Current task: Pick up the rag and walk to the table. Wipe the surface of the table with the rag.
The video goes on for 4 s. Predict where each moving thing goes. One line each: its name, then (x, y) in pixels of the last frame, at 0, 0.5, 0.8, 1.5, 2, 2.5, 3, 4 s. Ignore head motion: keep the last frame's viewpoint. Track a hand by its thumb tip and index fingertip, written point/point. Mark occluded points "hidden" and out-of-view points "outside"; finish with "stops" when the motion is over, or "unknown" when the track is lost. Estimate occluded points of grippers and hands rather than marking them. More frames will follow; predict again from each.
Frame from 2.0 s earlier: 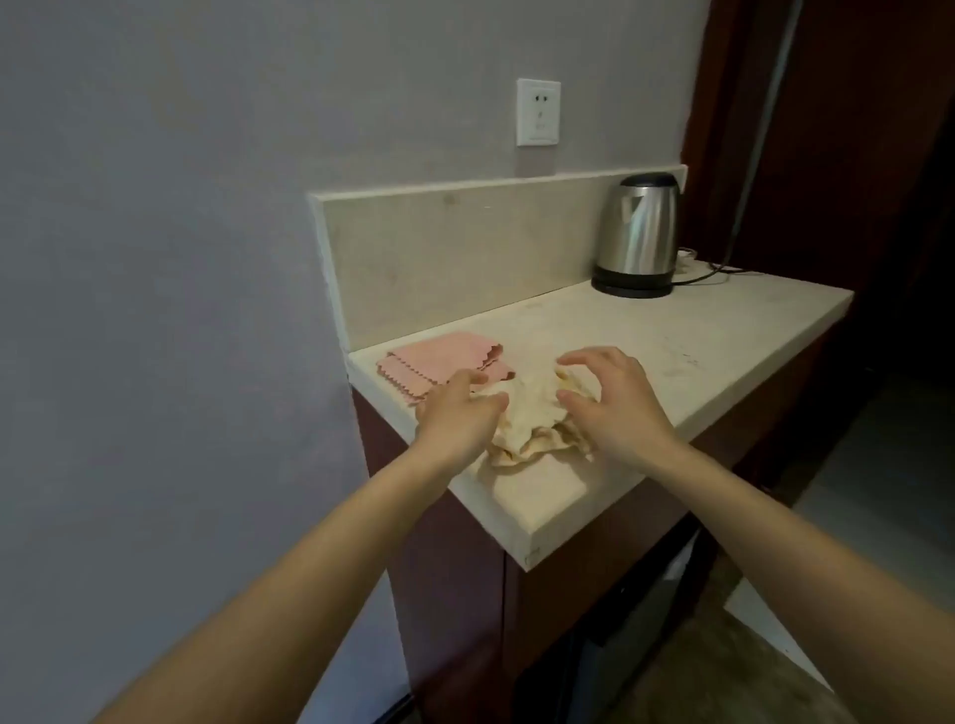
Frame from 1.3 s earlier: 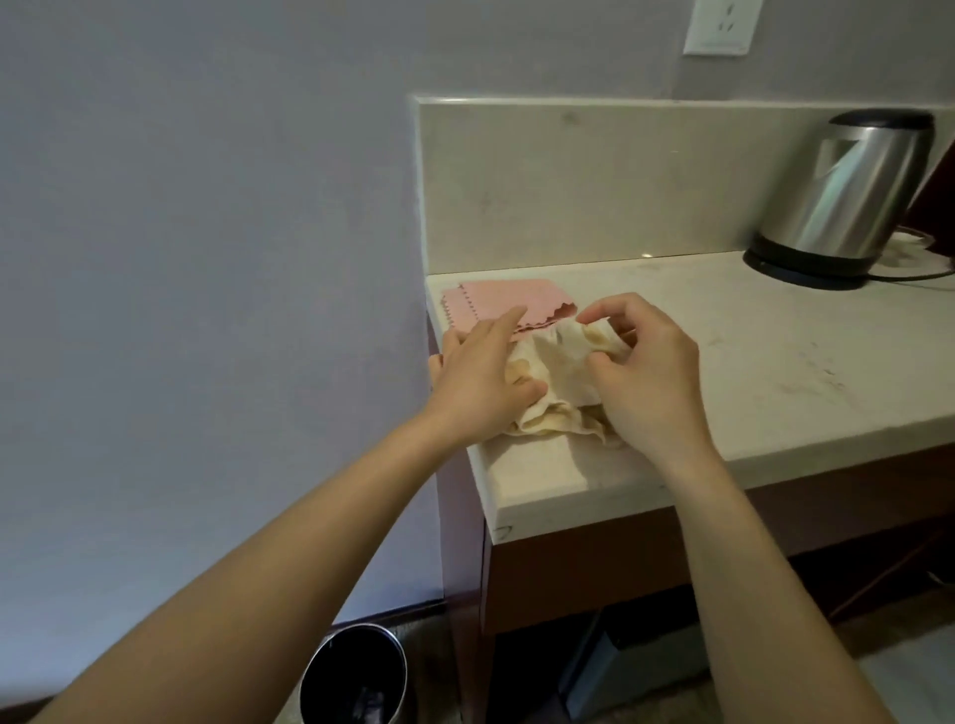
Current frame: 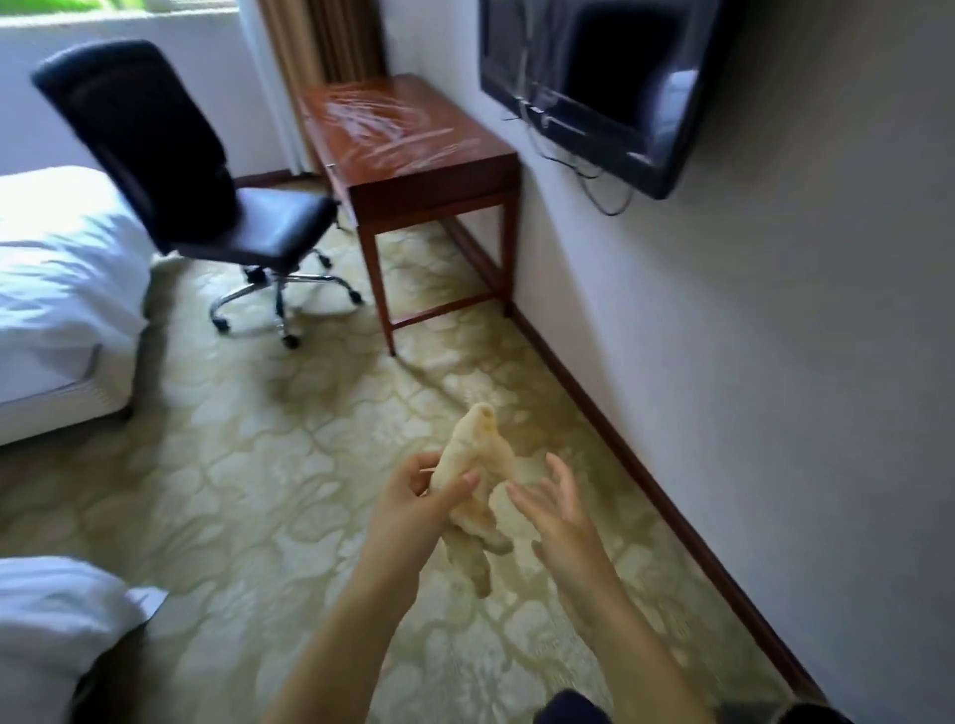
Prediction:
pale yellow rag: (475, 485) (373, 325) (357, 234) (327, 150) (326, 127) (339, 115) (367, 135) (381, 180)
left hand: (478, 472)/(470, 461) (376, 296)/(364, 290) (362, 203)/(345, 210) (312, 127)/(321, 131) (308, 113)/(318, 104) (330, 103)/(337, 97) (352, 115)/(356, 114) (338, 175)/(339, 172)
right hand: (503, 481)/(535, 445) (383, 319)/(379, 303) (377, 221)/(369, 215) (337, 136)/(335, 143) (327, 117)/(329, 119) (339, 95)/(343, 97) (374, 116)/(368, 132) (375, 178)/(374, 176)

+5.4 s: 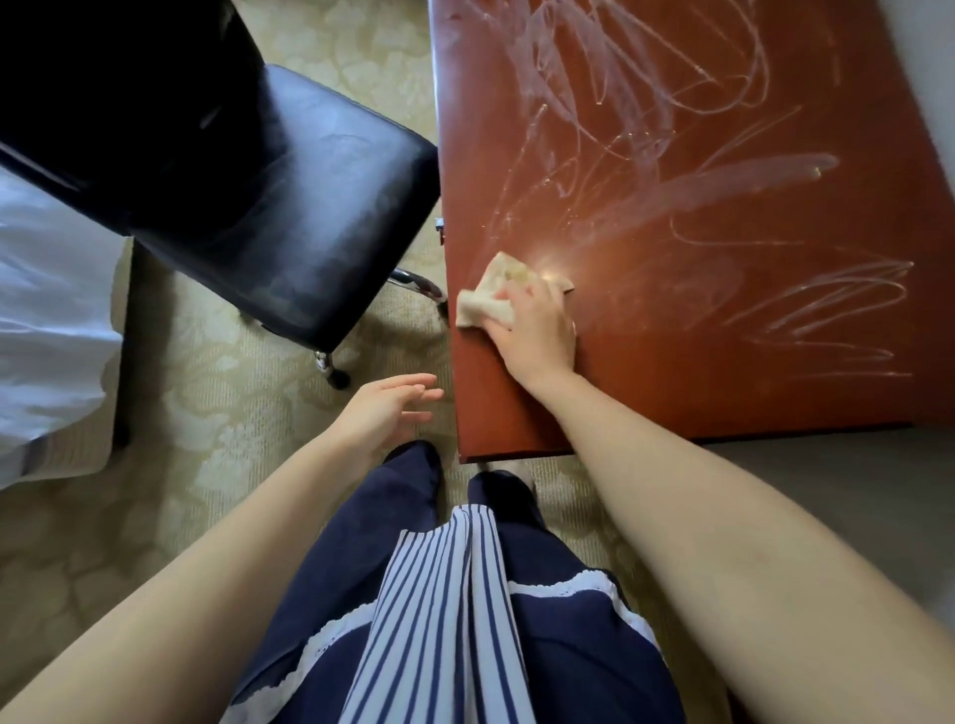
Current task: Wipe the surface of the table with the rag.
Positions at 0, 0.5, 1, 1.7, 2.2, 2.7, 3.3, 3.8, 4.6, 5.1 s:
pale yellow rag: (501, 293) (524, 429) (562, 267) (651, 357) (734, 347) (618, 355) (609, 285) (781, 351) (713, 349) (861, 332)
left hand: (419, 390)/(439, 379) (416, 381)/(437, 374) (444, 388)/(458, 380) (532, 370)/(518, 316) (567, 347)/(532, 280) (553, 329)/(536, 277) (544, 329)/(531, 275) (668, 357)/(662, 285) (657, 354)/(660, 272) (650, 351)/(676, 280)
right hand: (485, 316)/(500, 300) (532, 465)/(534, 450) (536, 278)/(554, 268) (648, 387)/(647, 371) (693, 353)/(705, 342) (597, 390)/(596, 360) (590, 322)/(585, 296) (768, 388)/(770, 354) (706, 393)/(693, 355) (858, 354)/(861, 318)

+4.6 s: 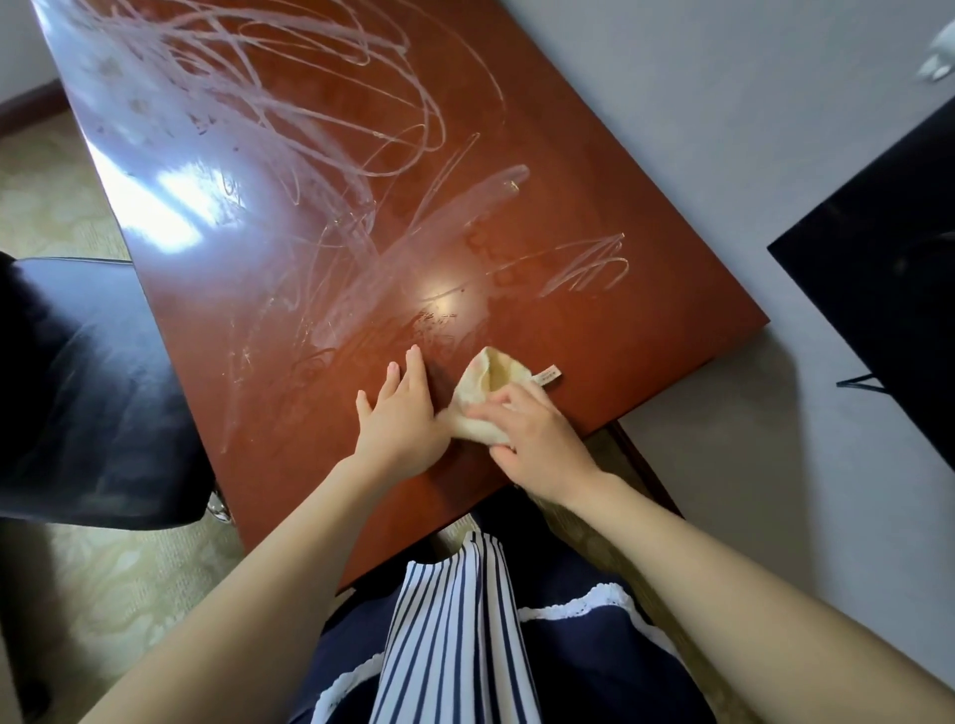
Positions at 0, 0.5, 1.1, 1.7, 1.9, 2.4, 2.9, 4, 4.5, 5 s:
pale yellow rag: (488, 394) (613, 316) (480, 364) (647, 232) (605, 235) (570, 385) (711, 301) (711, 287) (502, 403) (693, 282)
left hand: (433, 427)/(408, 344) (422, 429)/(427, 344) (419, 421)/(418, 346) (411, 423)/(421, 345) (411, 424)/(422, 345) (411, 431)/(418, 348) stops
right hand: (500, 438)/(472, 409) (619, 337)/(607, 304) (491, 409)/(470, 386) (650, 236)/(648, 215) (595, 259)/(587, 241) (585, 421)/(566, 389) (693, 331)/(704, 308) (706, 312)/(706, 286) (495, 445)/(487, 436) (680, 286)/(699, 270)

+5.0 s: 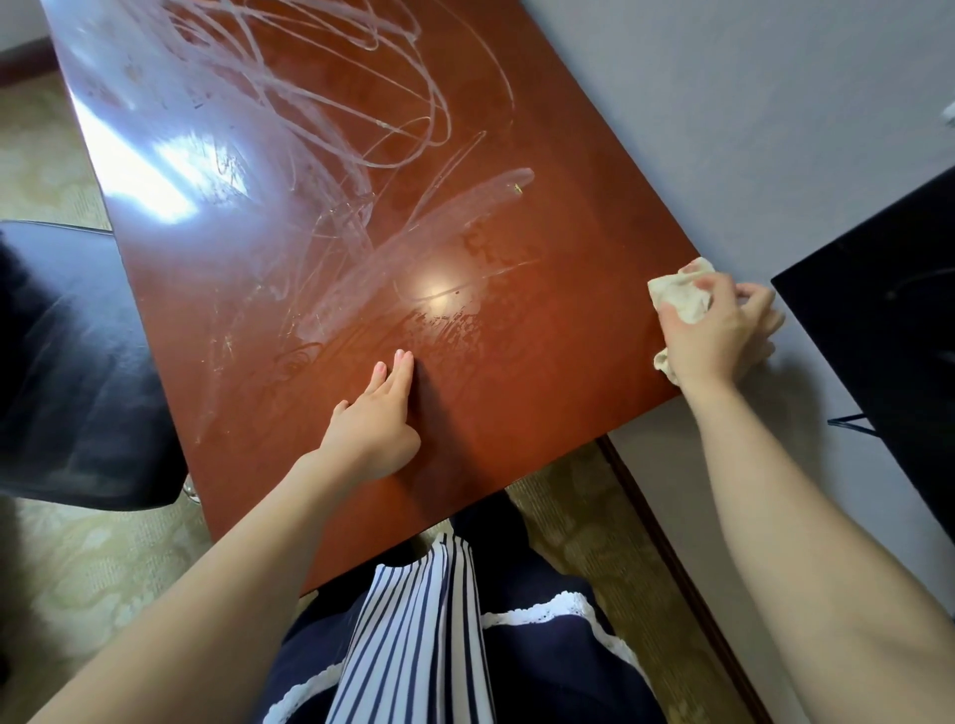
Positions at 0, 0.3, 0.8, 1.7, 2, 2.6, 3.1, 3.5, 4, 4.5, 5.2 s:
pale yellow rag: (688, 302) (599, 323) (543, 345) (464, 353) (525, 384) (732, 309) (517, 393) (549, 339) (372, 382) (299, 533) (206, 408)
left hand: (388, 437)/(407, 345) (390, 439)/(406, 348) (396, 438)/(407, 348) (394, 434)/(405, 347) (392, 434)/(405, 346) (391, 437)/(406, 346) (399, 431)/(407, 345) (356, 440)/(343, 364) (219, 511)/(209, 467) (179, 533)/(214, 496) (179, 546)/(189, 499)
right hand: (674, 304)/(695, 289) (562, 353)/(570, 325) (552, 371)/(542, 346) (467, 395)/(449, 372) (543, 413)/(524, 390) (719, 324)/(738, 299) (512, 431)/(497, 402) (553, 353)/(543, 323) (376, 418)/(362, 388) (317, 564)/(287, 547) (224, 433)/(197, 413)

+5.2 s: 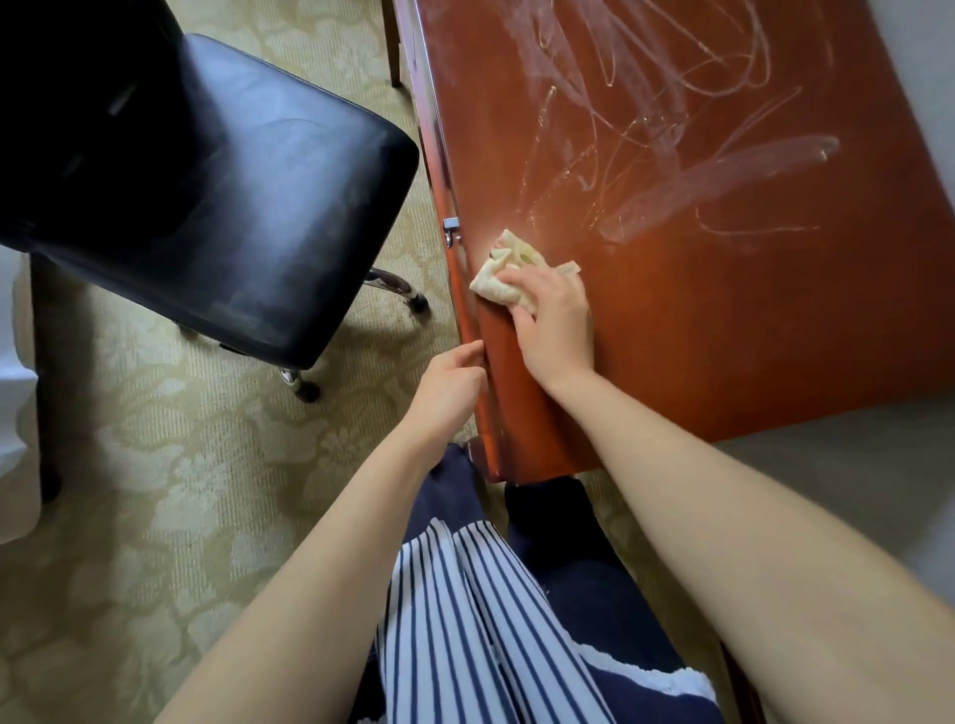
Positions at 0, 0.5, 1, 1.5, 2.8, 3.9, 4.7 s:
pale yellow rag: (513, 273) (549, 399) (515, 287) (524, 303) (536, 328) (516, 305) (472, 171)
left hand: (475, 394)/(517, 351) (472, 358)/(501, 349) (473, 358)/(502, 341) (461, 339)/(457, 296) (466, 290)/(463, 271) (481, 293)/(469, 280) (453, 264)/(482, 277)
right hand: (521, 302)/(502, 276) (562, 436)/(540, 409) (536, 310)/(512, 288) (545, 345)/(523, 321) (555, 358)/(531, 343) (534, 345)/(509, 324) (495, 193)/(470, 183)

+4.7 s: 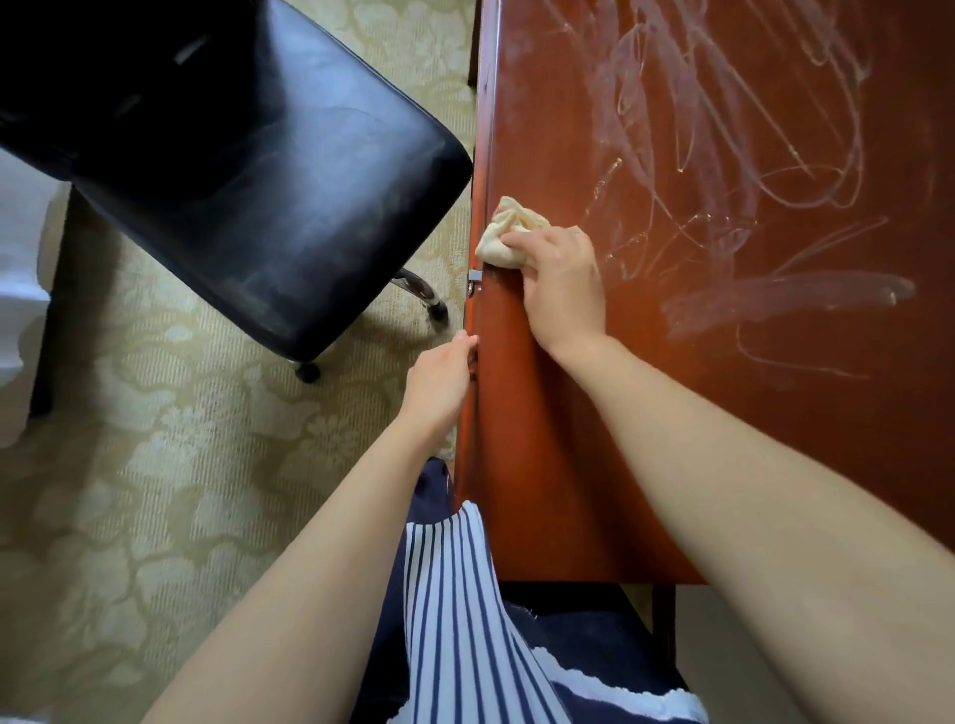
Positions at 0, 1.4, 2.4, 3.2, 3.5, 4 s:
pale yellow rag: (510, 236) (542, 284) (759, 296) (799, 386) (904, 372) (733, 382)
left hand: (465, 328)/(495, 342) (499, 292)/(468, 288) (633, 369)/(553, 266) (633, 371)/(570, 259) (689, 383)/(672, 268) (696, 407)/(648, 269)
right hand: (529, 264)/(505, 246) (545, 337)/(529, 306) (734, 311)/(743, 286) (801, 397)/(813, 370) (893, 378)/(916, 369) (728, 418)/(732, 393)

